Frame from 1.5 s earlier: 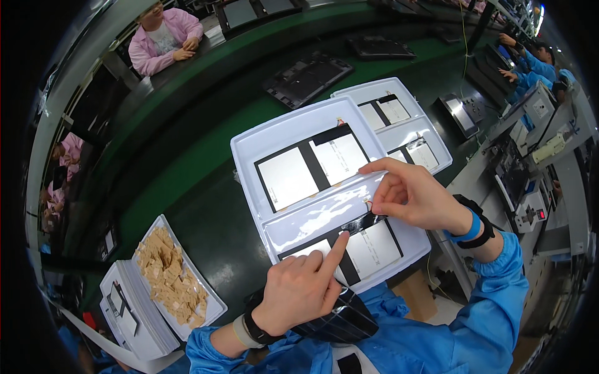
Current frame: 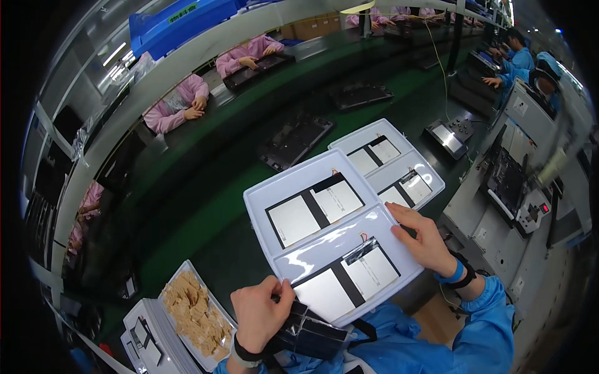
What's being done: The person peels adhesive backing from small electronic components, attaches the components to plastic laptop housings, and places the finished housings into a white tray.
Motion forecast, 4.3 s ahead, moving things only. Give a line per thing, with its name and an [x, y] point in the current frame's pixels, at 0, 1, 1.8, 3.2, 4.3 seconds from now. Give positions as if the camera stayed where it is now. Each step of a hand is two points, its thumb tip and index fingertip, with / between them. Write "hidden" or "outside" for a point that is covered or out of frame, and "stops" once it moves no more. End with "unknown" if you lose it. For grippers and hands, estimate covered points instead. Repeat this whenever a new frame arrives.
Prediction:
white plastic tray with two batteries: [332, 238] [383, 168] [383, 174] [385, 165] [385, 165]
sheet of black tape strips: [311, 334] [330, 313] [321, 319] [323, 255] [325, 253]
black tape strip: [360, 251] [400, 166] [402, 174] hidden hidden
left hand: [288, 282]/[278, 293] [318, 254]/[311, 259] [305, 274]/[304, 257] [317, 225]/[299, 217] [321, 223]/[304, 192]
right hand: [396, 228]/[390, 205] [422, 162]/[413, 146] [425, 161]/[425, 158] [334, 174]/[330, 166] [315, 184]/[319, 161]

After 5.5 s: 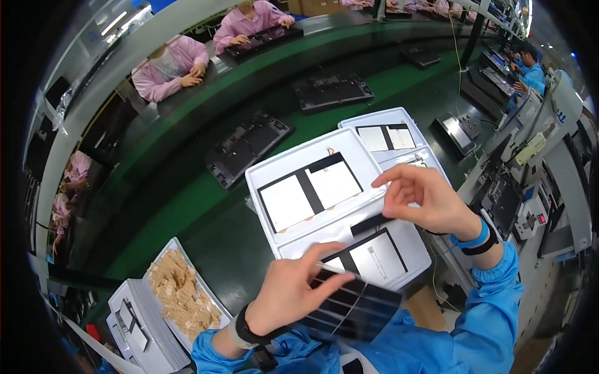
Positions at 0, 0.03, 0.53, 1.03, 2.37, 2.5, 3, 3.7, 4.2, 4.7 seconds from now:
white plastic tray with two batteries: [335, 220] [335, 220] [335, 220] [335, 220] [342, 202] [369, 178] [401, 147] [393, 161] [424, 139] [424, 139]
sheet of black tape strips: [348, 307] [348, 309] [358, 316] [360, 316] [325, 321] [360, 292] [338, 238] [343, 220] stops
black tape strip: [325, 163] [325, 163] [325, 163] [325, 163] [334, 131] [365, 112] [392, 111] [392, 129] hidden hidden
black tape strip: [370, 223] [371, 228] [372, 247] [372, 245] [392, 236] [421, 201] [432, 149] [421, 171] hidden hidden
left hand: [344, 271]/[337, 240] [349, 275]/[342, 245] [356, 283]/[351, 261] [355, 282]/[359, 252] [288, 256]/[277, 271] [318, 229]/[309, 242] [310, 215]/[296, 208] [303, 283]/[285, 252] [341, 256]/[304, 236] [170, 302]/[162, 287]
right hand: [384, 208]/[376, 185] [386, 214]/[377, 190] [384, 232]/[377, 206] [383, 234]/[377, 205] [420, 201]/[418, 177] [441, 166]/[436, 142] [441, 137]/[436, 127] [431, 155]/[432, 150] [420, 365]/[405, 368] [309, 301]/[306, 294]

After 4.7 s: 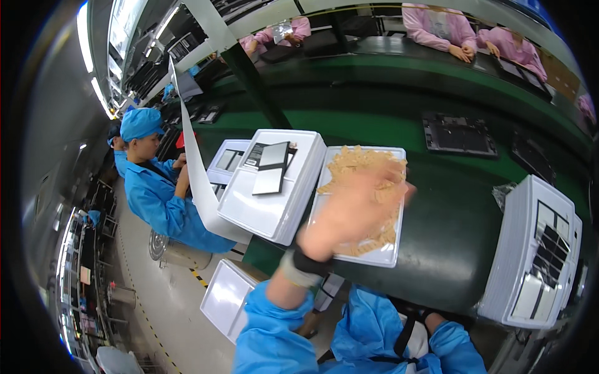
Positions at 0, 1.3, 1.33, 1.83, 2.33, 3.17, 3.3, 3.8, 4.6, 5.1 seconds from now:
flat black and silver battery: [271, 168] [425, 125] [425, 122] [465, 93] [467, 113] [431, 125] [431, 126] [423, 126] [408, 125] [403, 123]
left hand: [399, 193]/[393, 172] [406, 111]/[420, 119] [409, 114]/[423, 122] [428, 114]/[422, 121] [435, 142]/[438, 122] [411, 153]/[407, 113] [409, 151]/[406, 113] [399, 146]/[401, 112] [404, 148]/[404, 121] [393, 135]/[375, 110]
right hand: [404, 293]/[406, 285] [458, 127]/[472, 89] [456, 122]/[466, 87] [492, 108]/[491, 94] [487, 127]/[488, 114] [446, 127]/[445, 116] [446, 128]/[445, 117] [432, 153]/[439, 115] [405, 140]/[418, 118] [407, 142]/[417, 120]

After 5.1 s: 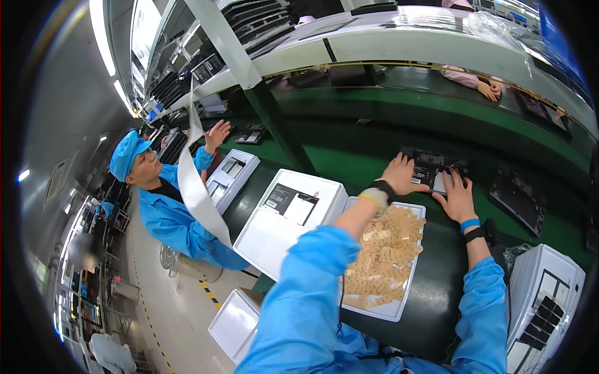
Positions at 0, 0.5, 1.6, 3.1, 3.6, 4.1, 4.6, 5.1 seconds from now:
flat black and silver battery: [434, 180] [411, 160] stops
flat black and silver battery: [290, 204] [294, 204] [421, 193] [389, 182] [337, 175] [442, 162] [502, 180] [508, 188]
left hand: [423, 187]/[408, 158] [290, 214]/[296, 186] [420, 192]/[410, 164] [393, 172]/[389, 154] [318, 162]/[338, 139] [438, 183]/[450, 132] [494, 190]/[512, 156] [478, 196]/[488, 174]
right hand: [435, 193]/[447, 171] [450, 188]/[450, 182] [454, 185]/[454, 174] [435, 197]/[434, 188] [432, 200]/[429, 192] [488, 169]/[482, 155] [524, 190]/[531, 171] [526, 203]/[533, 188]

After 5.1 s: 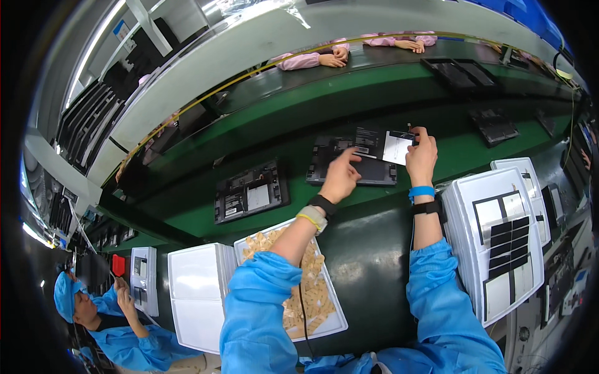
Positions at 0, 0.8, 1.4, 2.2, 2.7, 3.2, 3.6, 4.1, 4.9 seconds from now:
flat black and silver battery: [384, 146] [347, 167] [340, 174] [328, 177] [296, 198] stops
flat black and silver battery: hidden hidden hidden hidden hidden hidden [208, 321] [208, 321] [197, 316]
white plastic two-compartment tray: [197, 298] [197, 298] [197, 298] [197, 298] [197, 298] [188, 298] outside outside outside
left hand: [356, 172]/[355, 146] [335, 191]/[322, 144] [329, 196]/[319, 155] [326, 194]/[309, 164] [238, 241]/[230, 220] [156, 313]/[154, 309] outside outside [201, 328]/[182, 309]
right hand: [413, 147]/[413, 129] [374, 157]/[371, 142] [368, 188]/[360, 145] [345, 189]/[355, 159] [348, 184]/[353, 159] [346, 181]/[345, 161] [350, 175]/[346, 157] [348, 168]/[345, 150] [284, 231]/[266, 214]

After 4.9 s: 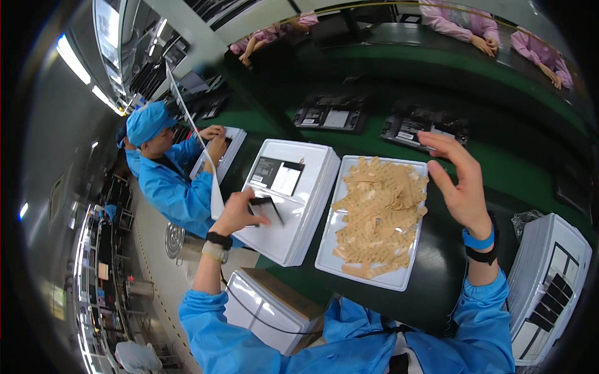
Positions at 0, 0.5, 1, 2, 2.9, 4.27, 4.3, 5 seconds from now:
flat black and silver battery: [257, 210] [396, 166] [411, 162] [388, 150] [322, 144] [316, 143] [313, 144] [371, 123]
black plastic laptop housing: [573, 189] [573, 189] [573, 189] [573, 189] [573, 189] [546, 151] [543, 149] [479, 141]
left hand: [261, 222]/[253, 196] [402, 161]/[387, 124] [413, 149]/[399, 125] [410, 143]/[380, 113] [291, 128]/[317, 102] [303, 121]/[323, 110] [301, 123]/[321, 112] [402, 102]/[396, 79]
right hand: [431, 163]/[423, 138] [442, 155]/[441, 136] [449, 144]/[448, 133] [405, 172]/[406, 161] [412, 186]/[409, 179] [542, 156]/[542, 168] [539, 154]/[539, 167] [452, 142]/[452, 145]

